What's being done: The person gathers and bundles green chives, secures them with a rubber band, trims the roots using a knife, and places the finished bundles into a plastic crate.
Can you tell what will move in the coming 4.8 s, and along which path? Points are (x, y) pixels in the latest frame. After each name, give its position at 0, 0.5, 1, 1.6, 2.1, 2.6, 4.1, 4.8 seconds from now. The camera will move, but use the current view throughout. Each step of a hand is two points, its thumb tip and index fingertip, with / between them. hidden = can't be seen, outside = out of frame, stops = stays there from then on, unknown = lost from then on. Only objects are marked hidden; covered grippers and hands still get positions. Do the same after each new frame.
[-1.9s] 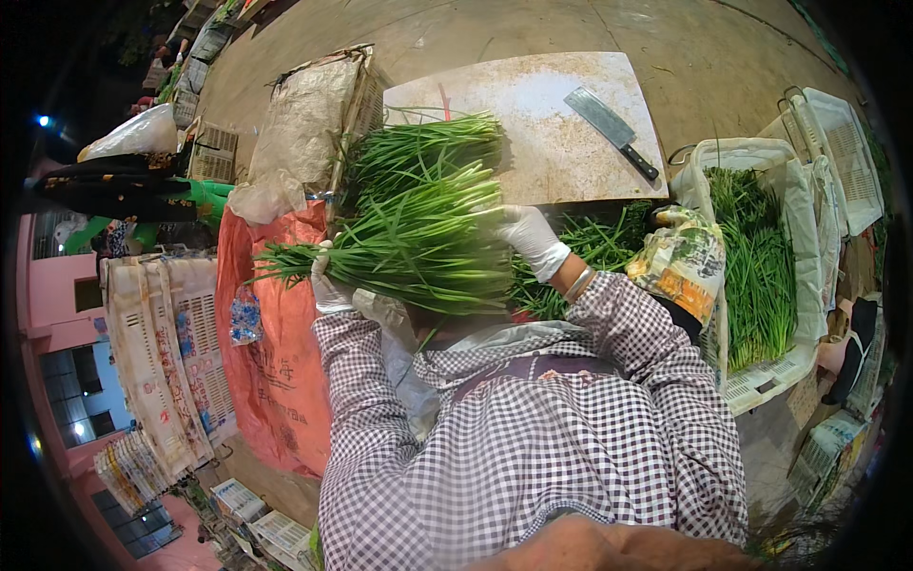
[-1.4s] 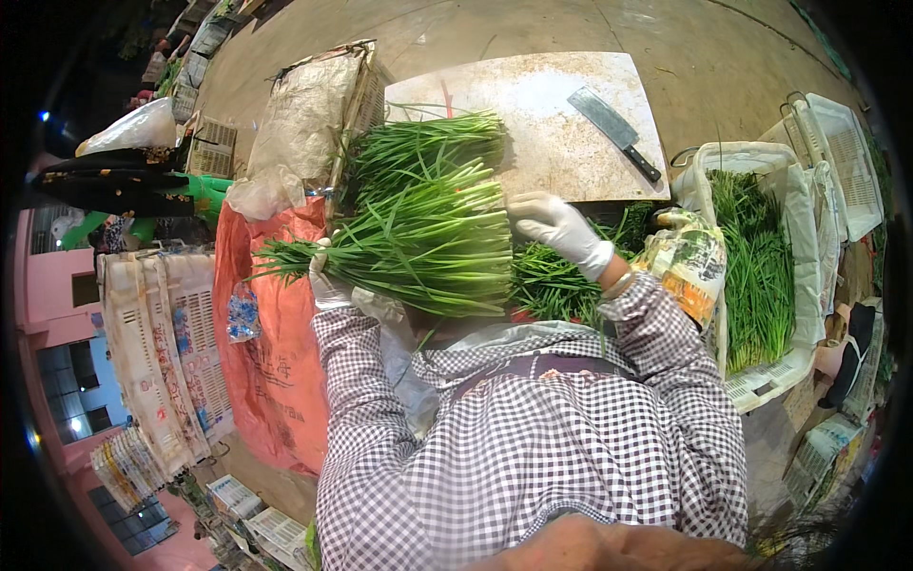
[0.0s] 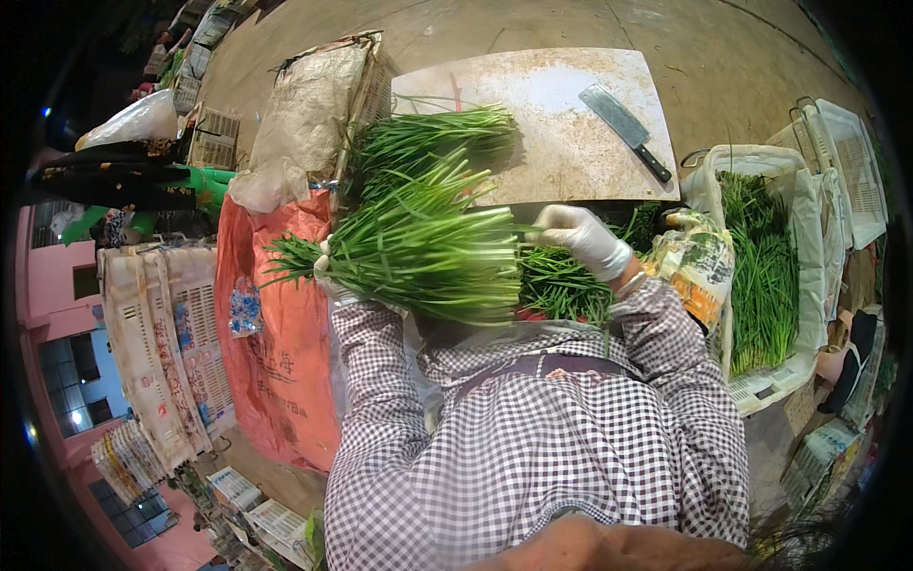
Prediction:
large bunch of green chives: (414, 250) (415, 244) (413, 246) (410, 253) (417, 258) (414, 259) (404, 278) (413, 285)
left hand: (325, 259)/(327, 247) (329, 253)/(333, 239) (328, 254)/(330, 243) (324, 260)/(328, 246) (331, 259)/(337, 247) (326, 260)/(332, 250) (307, 284)/(314, 282) (318, 285)/(325, 276)
right hand: (538, 238)/(538, 235) (499, 277)/(499, 263) (503, 274)/(510, 267) (497, 343)/(501, 326) (537, 231)/(541, 226) (501, 234)/(497, 224) (468, 215)/(466, 205) (523, 264)/(514, 249)

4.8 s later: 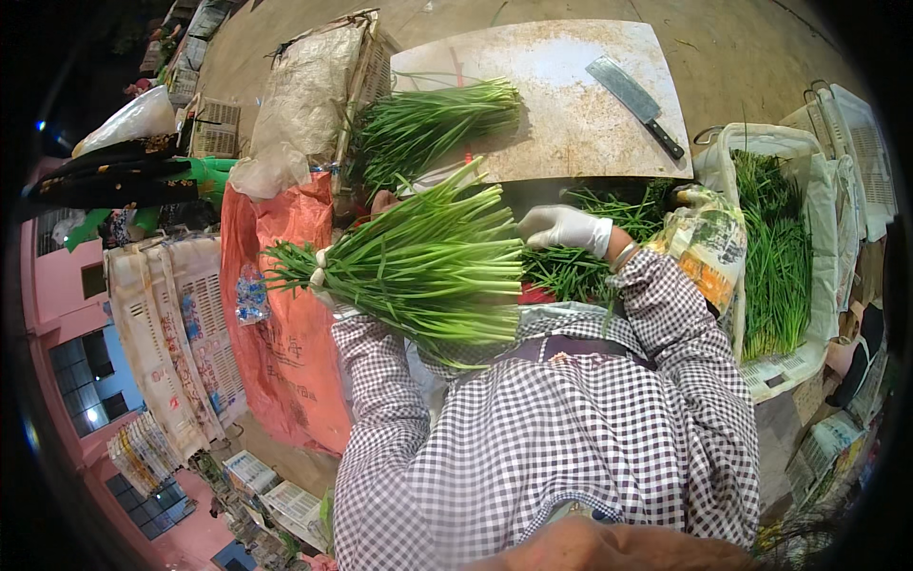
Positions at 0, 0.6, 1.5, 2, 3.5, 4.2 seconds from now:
large bunch of green chives: (417, 267) (417, 243) (414, 226) (415, 226) (428, 222) (426, 220)
left hand: (320, 271)/(326, 261) (318, 263)/(323, 244) (324, 240)/(330, 232) (323, 236)/(331, 223) (339, 237)/(348, 226) (342, 234)/(350, 227)
right hand: (530, 243)/(520, 228) (528, 234)/(517, 233) (503, 246)/(499, 239) (494, 251)/(495, 240) (651, 138)/(655, 134) (546, 229)/(548, 215)

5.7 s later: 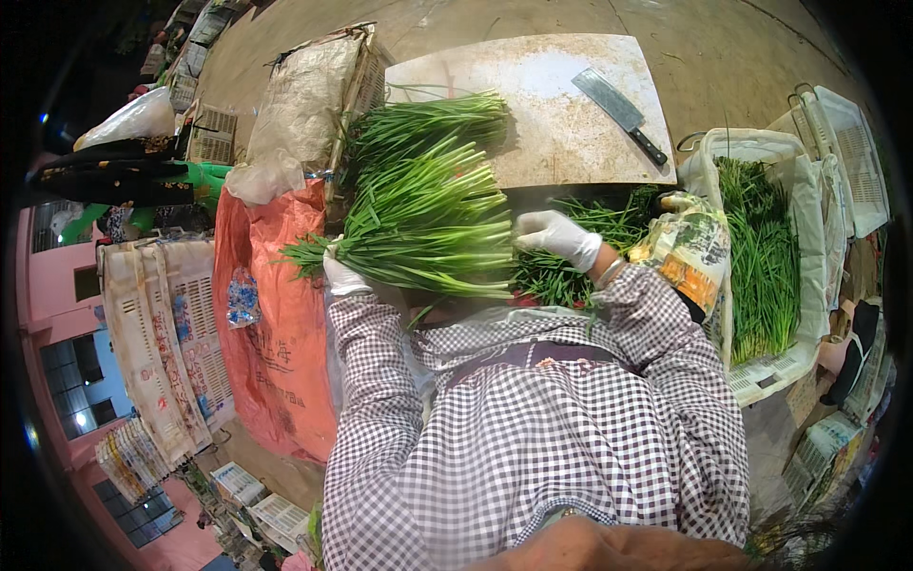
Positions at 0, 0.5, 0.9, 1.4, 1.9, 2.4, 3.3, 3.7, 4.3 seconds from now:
large bunch of green chives: (417, 228) (414, 226) (417, 226) (412, 227) (417, 228) (417, 234) (416, 234) (414, 241) (394, 250)
left hand: (334, 240)/(340, 233) (335, 240)/(342, 233) (339, 245)/(348, 238) (336, 247)/(344, 238) (341, 244)/(350, 235) (343, 243)/(354, 228) (336, 237)/(351, 220) (334, 246)/(350, 228) (301, 254)/(307, 251)
right hand: (520, 242)/(512, 236) (495, 231)/(494, 232) (534, 234)/(535, 232) (489, 275)/(476, 271) (573, 242)/(584, 230) (519, 293)/(525, 285) (490, 263)/(482, 255) (548, 216)/(552, 200) (532, 225)/(533, 222)

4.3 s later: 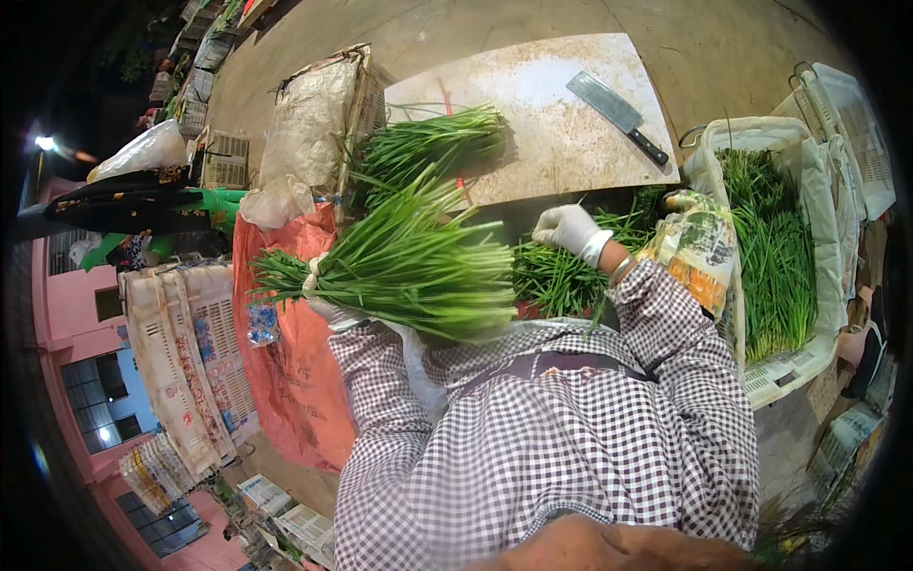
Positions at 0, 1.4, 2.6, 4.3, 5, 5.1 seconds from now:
large bunch of green chives: (402, 268) (404, 268) (379, 270) (525, 142) (591, 121) (578, 99)
left hand: (313, 276)/(319, 273) (333, 285)/(346, 267) (301, 275)/(306, 275) (561, 40)/(538, 33) (589, 224)/(605, 173) (585, 195)/(598, 167)
right hand: (537, 237)/(538, 233) (599, 210)/(605, 203) (497, 210)/(501, 203) (532, 157)/(499, 129) (583, 116)/(563, 100) (575, 88)/(555, 89)

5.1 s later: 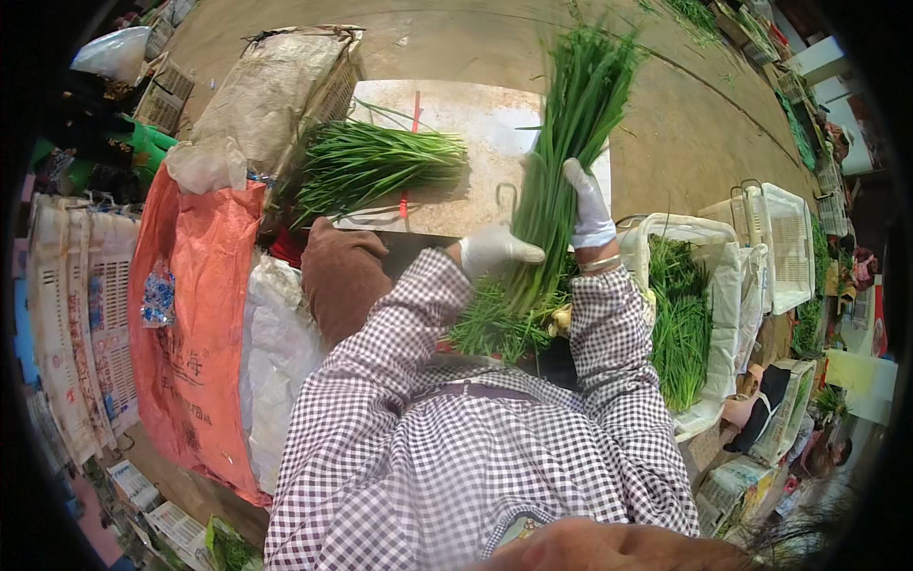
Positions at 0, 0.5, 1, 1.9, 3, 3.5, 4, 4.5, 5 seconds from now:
large bunch of green chives: (564, 168) (522, 192) (540, 201) (521, 162) (356, 13) (356, 139) (370, 143) stops
left hand: (540, 256)/(553, 232) (529, 232)/(536, 244) (552, 238)/(553, 247) (478, 145)/(489, 133) (448, 147)/(447, 103) (413, 168)/(414, 111) (410, 185)/(422, 131) (420, 181)/(432, 122) (426, 174)/(442, 138)
right hand: (568, 160)/(543, 151) (527, 238)/(519, 235) (536, 272)/(536, 257) (610, 241)/(620, 189) (472, 47)/(459, 10) (423, 154)/(415, 130) (464, 132)/(465, 124) (451, 166)/(457, 149) (451, 142)/(453, 133)

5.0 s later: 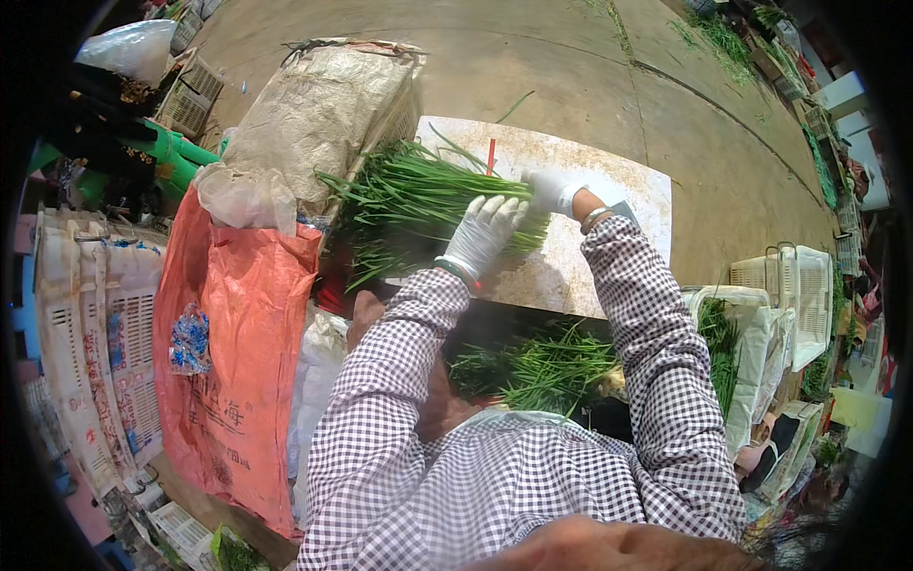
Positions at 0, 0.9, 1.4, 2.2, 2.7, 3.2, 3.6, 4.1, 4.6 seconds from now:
small bunch of green chives: hidden (437, 173) (610, 29) (602, 190) stops
left hand: (500, 236)/(525, 204) (511, 231)/(523, 210) (503, 230)/(518, 205) (509, 230)/(518, 209) (499, 249)/(515, 189) (494, 234)/(506, 189) (497, 245)/(512, 200) stops
right hand: (528, 202)/(527, 190) (503, 166)/(511, 164) (682, 90)/(676, 75) (510, 221)/(519, 212) (549, 236)/(551, 236) (551, 317)/(557, 310) (504, 195)/(511, 195) (530, 288)/(535, 279) (526, 370)/(530, 360)

